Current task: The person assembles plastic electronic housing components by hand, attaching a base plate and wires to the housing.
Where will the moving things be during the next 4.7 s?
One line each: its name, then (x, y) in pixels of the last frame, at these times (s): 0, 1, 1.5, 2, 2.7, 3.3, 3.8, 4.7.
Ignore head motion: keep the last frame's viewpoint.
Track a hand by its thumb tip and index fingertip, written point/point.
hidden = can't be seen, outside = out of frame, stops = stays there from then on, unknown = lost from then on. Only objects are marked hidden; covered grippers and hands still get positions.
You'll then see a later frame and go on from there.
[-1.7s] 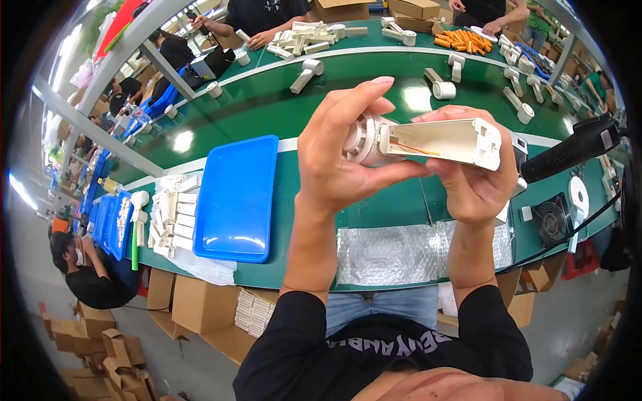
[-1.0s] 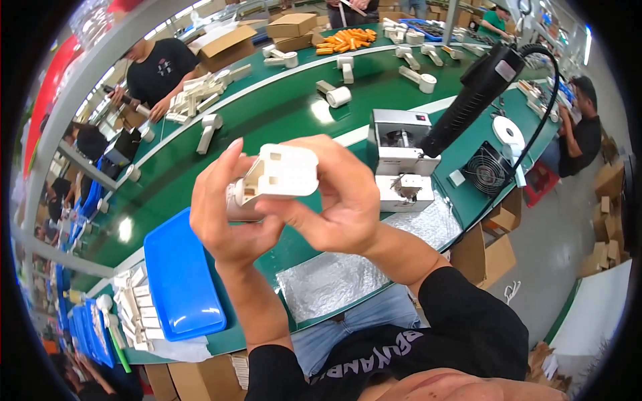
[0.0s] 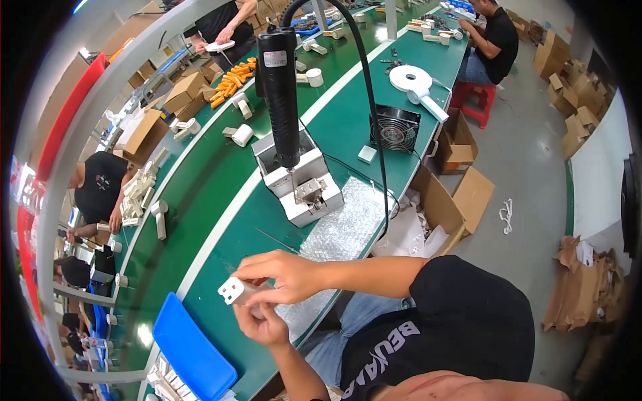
white plastic housing with wires: (242, 294) (294, 276) (302, 271) stops
black electric screwdriver: (281, 98) (288, 125) (280, 138) (283, 168) (256, 233) (277, 217) (285, 165) (266, 232)
left hand: (264, 299)/(251, 290) (281, 290)/(285, 290) (287, 286)/(288, 282) stops
right hand: (253, 304)/(234, 285) (289, 114)/(293, 85) (257, 95)/(266, 67) (285, 110)/(264, 123) (249, 193)/(243, 180) (316, 161)/(259, 184) (257, 99)/(266, 84) (259, 179)/(228, 151)

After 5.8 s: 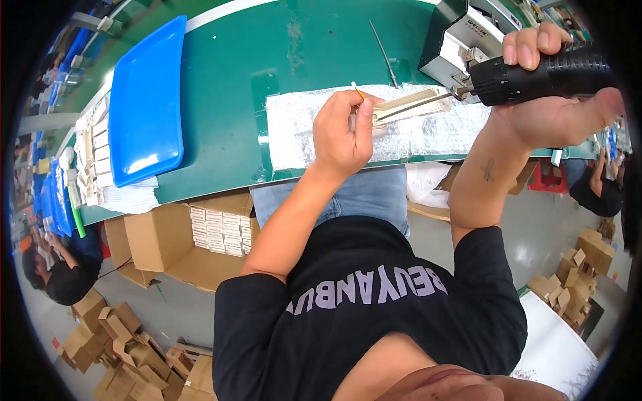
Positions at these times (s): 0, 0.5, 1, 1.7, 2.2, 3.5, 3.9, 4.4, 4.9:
white plastic housing with wires: (403, 107) (406, 109) (405, 110) (398, 102) (402, 102) (406, 115) (398, 110) (301, 40) outside
black electric screwdriver: (544, 74) (543, 86) (539, 95) (543, 48) (565, 91) (550, 113) (567, 91) hidden (562, 21)
left hand: (370, 103)/(369, 105) (374, 104)/(373, 108) (368, 104)/(367, 102) (355, 101)/(353, 102) (363, 100)/(359, 102) (372, 111)/(369, 116) (361, 107)/(361, 109) (266, 47)/(276, 56) outside

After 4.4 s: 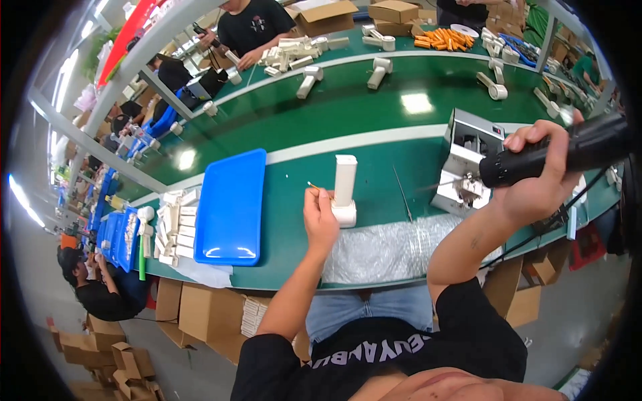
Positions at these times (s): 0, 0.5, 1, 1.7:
white plastic housing with wires: (344, 192) (331, 95) (348, 82) (348, 82)
black electric screwdriver: (555, 152) (518, 111) (521, 85) (521, 85)
left hand: (323, 191)/(330, 197) (323, 94)/(326, 94) (322, 132)/(328, 131) (341, 151)/(349, 160)
right hand: (562, 134)/(574, 108) (505, 88)/(528, 70) (534, 202)/(571, 175) (487, 352)/(499, 346)

